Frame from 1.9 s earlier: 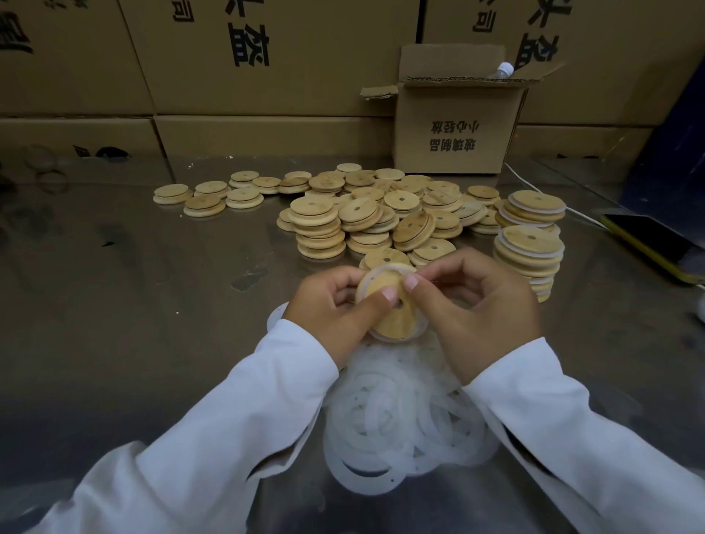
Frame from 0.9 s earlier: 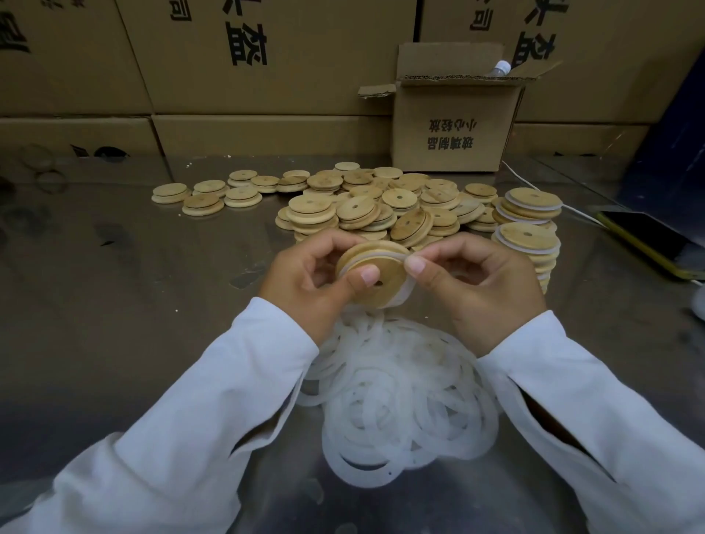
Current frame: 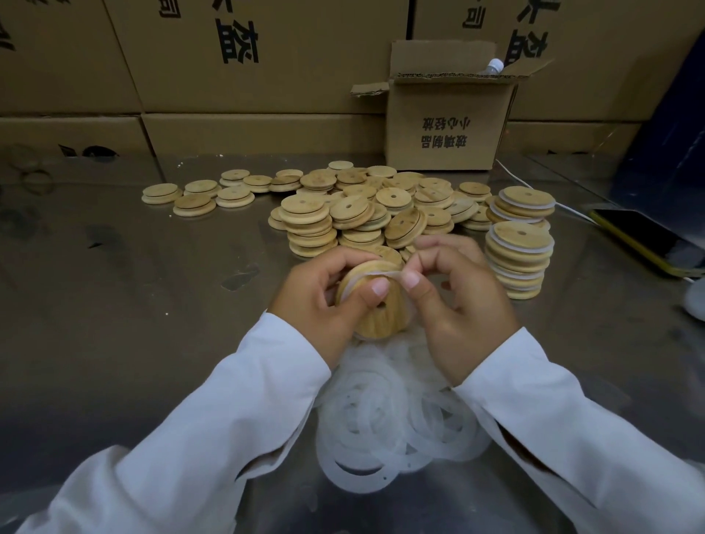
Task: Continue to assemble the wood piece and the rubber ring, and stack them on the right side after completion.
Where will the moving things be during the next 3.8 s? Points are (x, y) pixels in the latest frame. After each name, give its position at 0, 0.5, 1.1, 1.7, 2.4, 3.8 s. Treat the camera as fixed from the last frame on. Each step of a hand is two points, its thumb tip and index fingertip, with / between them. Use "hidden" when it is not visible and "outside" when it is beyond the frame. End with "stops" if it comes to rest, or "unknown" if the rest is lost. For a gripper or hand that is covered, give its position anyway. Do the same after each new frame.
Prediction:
round wooden lid with hole: (374, 301) (378, 299) (369, 295) (367, 298) (361, 287) (536, 210)
translucent rubber ring: (377, 301) (380, 297) (371, 295) (369, 299) (363, 287) (536, 214)
left hand: (393, 280)/(393, 263) (391, 284)/(398, 261) (381, 277)/(391, 261) (377, 276)/(385, 261) (361, 261)/(368, 249) (361, 264)/(367, 250)
right hand: (400, 273)/(400, 281) (407, 268)/(404, 278) (399, 267)/(399, 273) (396, 269)/(399, 270) (394, 274)/(397, 284) (558, 209)/(555, 226)

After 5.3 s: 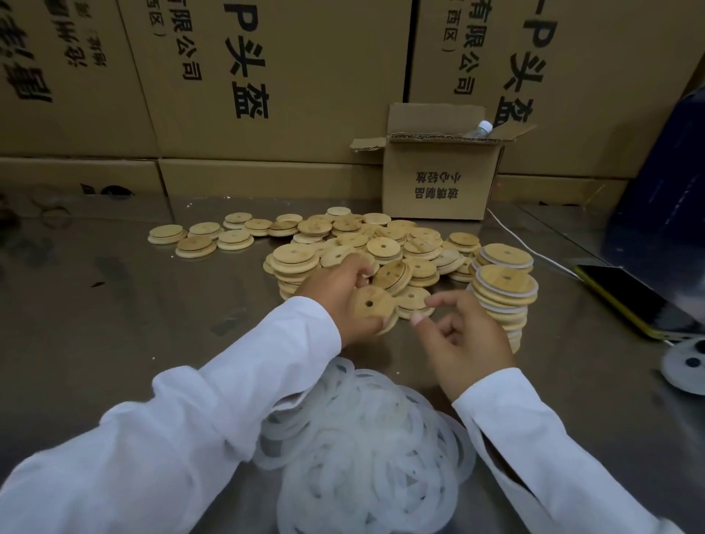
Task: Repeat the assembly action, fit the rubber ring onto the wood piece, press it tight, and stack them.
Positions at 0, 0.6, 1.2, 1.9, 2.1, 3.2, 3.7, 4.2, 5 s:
round wooden lid with hole: (372, 307) (353, 341) (306, 334) (324, 341) (343, 366) (339, 358) (336, 350) (331, 342) (332, 334)
translucent rubber ring: hidden hidden hidden (357, 354) (356, 357) (346, 350) (344, 345) (339, 337) (340, 329)
left hand: (387, 318)/(374, 270) (347, 311)/(329, 278) (308, 307)/(318, 312) (321, 309)/(338, 311) (331, 313)/(375, 331) (336, 329)/(358, 319) (333, 331)/(357, 312) (336, 320)/(350, 303) (327, 320)/(342, 296)
right hand: (410, 309)/(421, 301) (371, 327)/(367, 324) (370, 371)/(388, 383) (386, 334)/(376, 335) (369, 331)/(371, 339) (366, 324)/(367, 331) (369, 320)/(370, 331) (366, 324)/(367, 331) (368, 322)/(363, 321)

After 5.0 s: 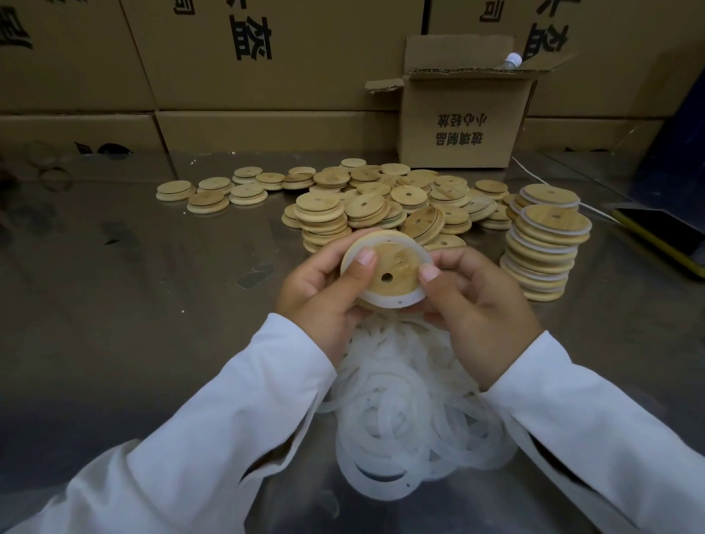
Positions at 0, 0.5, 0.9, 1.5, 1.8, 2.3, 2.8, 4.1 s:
round wooden lid with hole: (387, 271) (380, 301) (379, 276) (383, 272) (382, 276) (387, 278) (386, 309) (390, 303)
translucent rubber ring: (388, 270) (381, 303) (384, 277) (386, 276) (386, 280) (390, 278) (386, 309) (391, 303)
left hand: (378, 257)/(389, 234) (401, 298)/(402, 275) (399, 275)/(392, 249) (394, 275)/(394, 247) (390, 276)/(387, 253) (406, 277)/(391, 244) (396, 287)/(403, 272) (390, 287)/(392, 269)
right hand: (416, 263)/(412, 261) (402, 283)/(409, 269) (408, 273)/(413, 266) (421, 260)/(427, 268) (417, 262)/(420, 265) (412, 267)/(422, 271) (399, 283)/(406, 288) (408, 275)/(409, 284)

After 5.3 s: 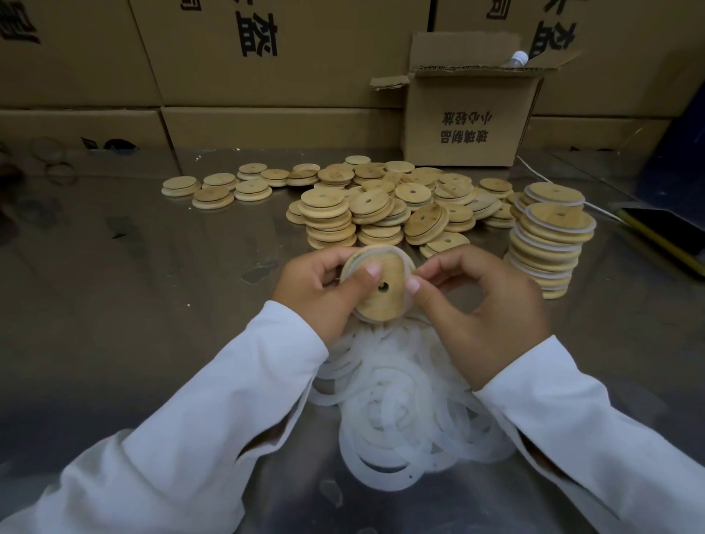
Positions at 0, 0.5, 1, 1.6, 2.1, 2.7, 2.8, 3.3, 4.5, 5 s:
round wooden lid with hole: (379, 284) (386, 302) (391, 289) (382, 282) (379, 287) (377, 287) (377, 286) (374, 275) (379, 282) (383, 284)
translucent rubber ring: (379, 284) (386, 302) (393, 288) (385, 283) (381, 288) (378, 288) (378, 287) (377, 275) (379, 283) (384, 286)
left hand: (379, 266)/(388, 255) (392, 274)/(400, 268) (398, 263)/(405, 254) (386, 257)/(396, 243) (391, 257)/(393, 248) (382, 261)/(387, 249) (387, 263)/(389, 249) (358, 254)/(370, 245) (380, 259)/(373, 248) (381, 267)/(379, 254)
right hand: (405, 277)/(411, 278) (403, 281)/(410, 288) (419, 260)/(424, 269) (414, 261)/(422, 269) (408, 270)/(414, 275) (402, 285)/(406, 274) (402, 287)/(408, 275) (424, 266)/(424, 242) (408, 279)/(406, 265) (421, 278)/(425, 274)

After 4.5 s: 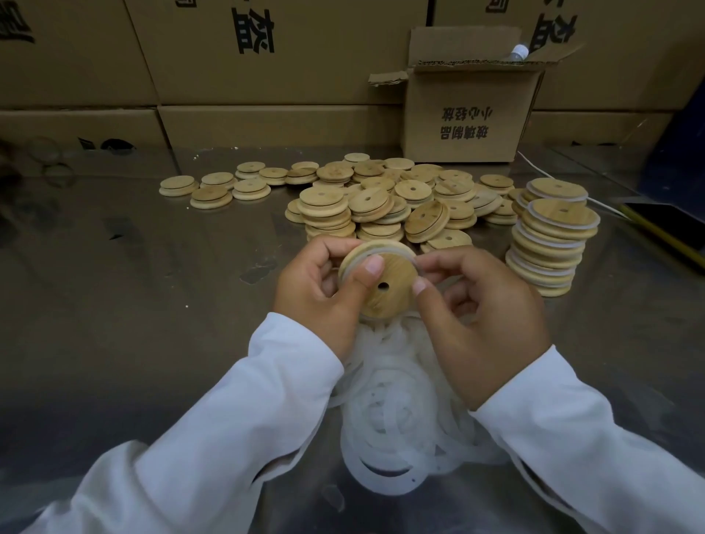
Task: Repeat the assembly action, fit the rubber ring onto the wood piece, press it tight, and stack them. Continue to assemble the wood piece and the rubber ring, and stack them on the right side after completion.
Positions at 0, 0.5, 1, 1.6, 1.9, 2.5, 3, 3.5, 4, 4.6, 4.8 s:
round wooden lid with hole: (380, 281) (384, 284) (385, 288) (380, 286) (384, 294) (472, 293) (479, 289) (510, 270) (513, 270) (518, 269) (520, 269)
translucent rubber ring: (380, 282) (385, 285) (386, 288) (380, 287) (384, 294) (472, 295) (479, 292) (510, 273) (513, 272) (518, 272) (520, 271)
round wooden lid with hole: (322, 198) (322, 198) (322, 198) (322, 198) (322, 198) (322, 198) (322, 198) (322, 198) (321, 199) (337, 162) (392, 210)
stack of ringed wooden lids: (550, 252) (550, 252) (550, 252) (550, 252) (550, 252) (550, 252) (559, 245) (595, 248) stops
left hand: (380, 258)/(373, 247) (381, 266)/(379, 252) (380, 264)/(380, 256) (376, 262)/(378, 255) (381, 270)/(381, 261) (370, 257)/(375, 246) (366, 258)/(380, 253) (353, 254)/(367, 245) (313, 199)/(288, 188) (364, 181)/(329, 114) (426, 243)/(409, 145)
right hand: (409, 278)/(407, 264) (423, 276)/(427, 273) (418, 276)/(436, 275) (424, 271)/(445, 265) (398, 282)/(407, 270) (496, 277)/(521, 264) (454, 285)/(453, 264) (493, 274)/(493, 257) (454, 273)/(450, 256) (441, 262)/(437, 250) (437, 221)/(414, 250)

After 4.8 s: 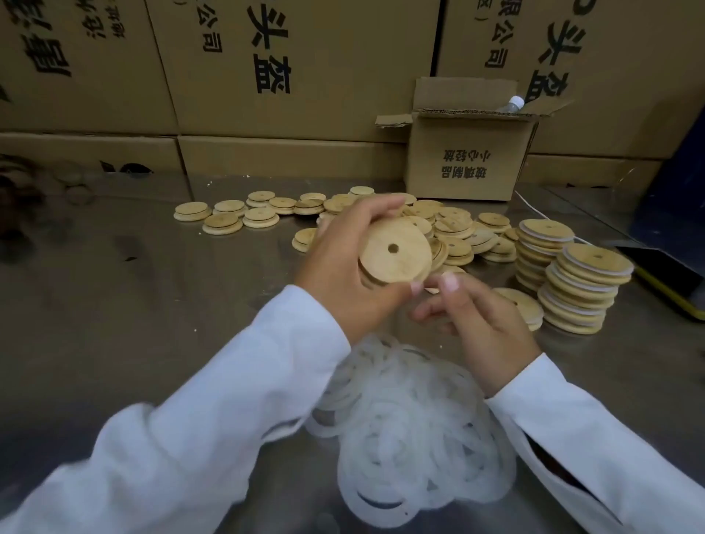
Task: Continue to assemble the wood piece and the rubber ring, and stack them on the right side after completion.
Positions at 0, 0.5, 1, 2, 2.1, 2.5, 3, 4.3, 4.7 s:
round wooden lid with hole: (393, 252) (375, 301) (352, 291) (388, 319) (394, 324) (402, 332) (403, 326) (402, 320) (395, 307)
translucent rubber ring: hidden hidden hidden (401, 322) (409, 325) (402, 325) (405, 317) (403, 314) (397, 306)
left hand: (423, 284)/(410, 196) (380, 289)/(387, 288) (352, 278)/(365, 270) (366, 276)/(399, 289) (379, 280)/(409, 297) (393, 312)/(413, 303) (391, 309)/(413, 294) (388, 305)/(410, 289) (382, 298)/(403, 276)
right hand: (434, 265)/(413, 289) (392, 315)/(386, 317) (394, 350)/(404, 360) (419, 294)/(421, 293) (422, 294)/(422, 290) (421, 297)/(422, 300) (427, 288)/(429, 296) stops

